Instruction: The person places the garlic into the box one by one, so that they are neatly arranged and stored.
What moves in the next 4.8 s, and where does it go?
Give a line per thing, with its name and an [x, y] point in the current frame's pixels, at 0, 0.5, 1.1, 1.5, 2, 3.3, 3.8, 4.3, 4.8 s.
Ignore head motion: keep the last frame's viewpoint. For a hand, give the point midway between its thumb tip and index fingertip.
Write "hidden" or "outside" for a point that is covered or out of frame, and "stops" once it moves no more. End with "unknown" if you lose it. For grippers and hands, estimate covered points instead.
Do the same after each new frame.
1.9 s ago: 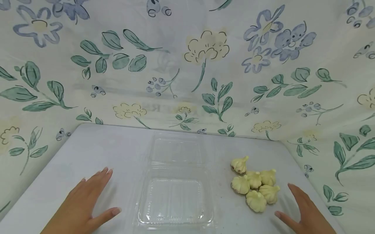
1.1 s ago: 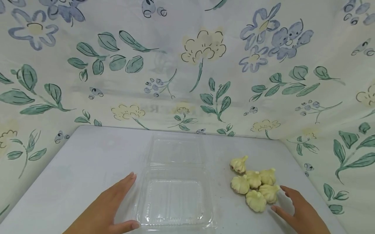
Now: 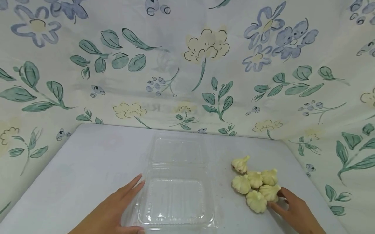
garlic bulb: [270, 193] [268, 193] [269, 193] [269, 193] [275, 191] [240, 175] [200, 175] [181, 175] [174, 182]
right hand: [267, 198] [266, 200] [266, 201] [266, 201] [272, 197] [238, 175] [200, 178] [180, 177] [172, 182]

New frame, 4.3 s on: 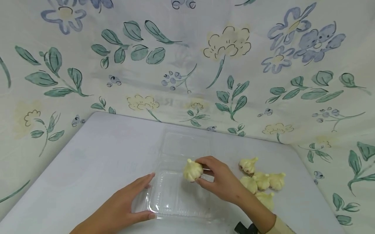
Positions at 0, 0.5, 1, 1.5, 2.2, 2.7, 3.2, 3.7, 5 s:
garlic bulb: [193, 171] [184, 177] [178, 179] [176, 178] stops
left hand: [152, 194] [152, 195] [153, 195] [153, 194] [152, 189] [147, 203] stops
right hand: [191, 173] [182, 177] [178, 180] [177, 180] [175, 178] [177, 177] [177, 176] [182, 179] [240, 184]

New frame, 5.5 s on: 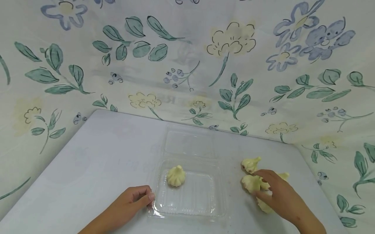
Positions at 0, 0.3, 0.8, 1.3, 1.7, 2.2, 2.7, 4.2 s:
garlic bulb: [251, 184] [247, 184] [243, 182] [240, 183] [240, 182] [238, 184] [240, 183] [233, 169]
right hand: [250, 184] [248, 184] [243, 186] [238, 179] [236, 178] [234, 179] [236, 178] [231, 166]

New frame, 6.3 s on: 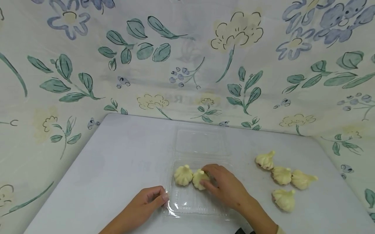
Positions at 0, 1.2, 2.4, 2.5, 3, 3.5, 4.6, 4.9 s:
right hand: [197, 177] [200, 176] [205, 171] [206, 170] [219, 170] [242, 172] [275, 182] [278, 191]

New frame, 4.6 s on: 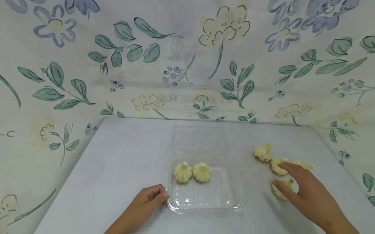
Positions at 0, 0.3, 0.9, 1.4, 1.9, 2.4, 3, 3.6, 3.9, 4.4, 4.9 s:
garlic bulb: [281, 189] [281, 189] [282, 193] [281, 194] [280, 192] [279, 192] [280, 192] [280, 191] [276, 187] [265, 179] [252, 173]
right hand: [272, 174] [275, 183] [278, 193] [277, 194] [277, 199] [274, 196] [274, 195] [274, 192] [270, 186] [258, 179] [245, 175]

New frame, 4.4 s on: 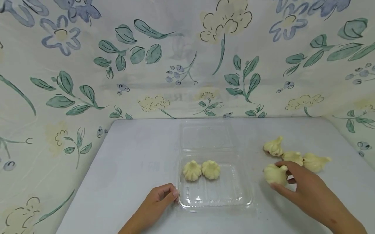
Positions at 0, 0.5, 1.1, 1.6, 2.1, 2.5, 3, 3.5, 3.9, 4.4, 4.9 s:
garlic bulb: [275, 175] [262, 169] [243, 169] [230, 169] stops
right hand: [268, 175] [254, 171] [238, 171] [225, 171] [224, 172] [223, 171] [222, 170] [223, 168] [224, 166] [236, 159] [249, 155]

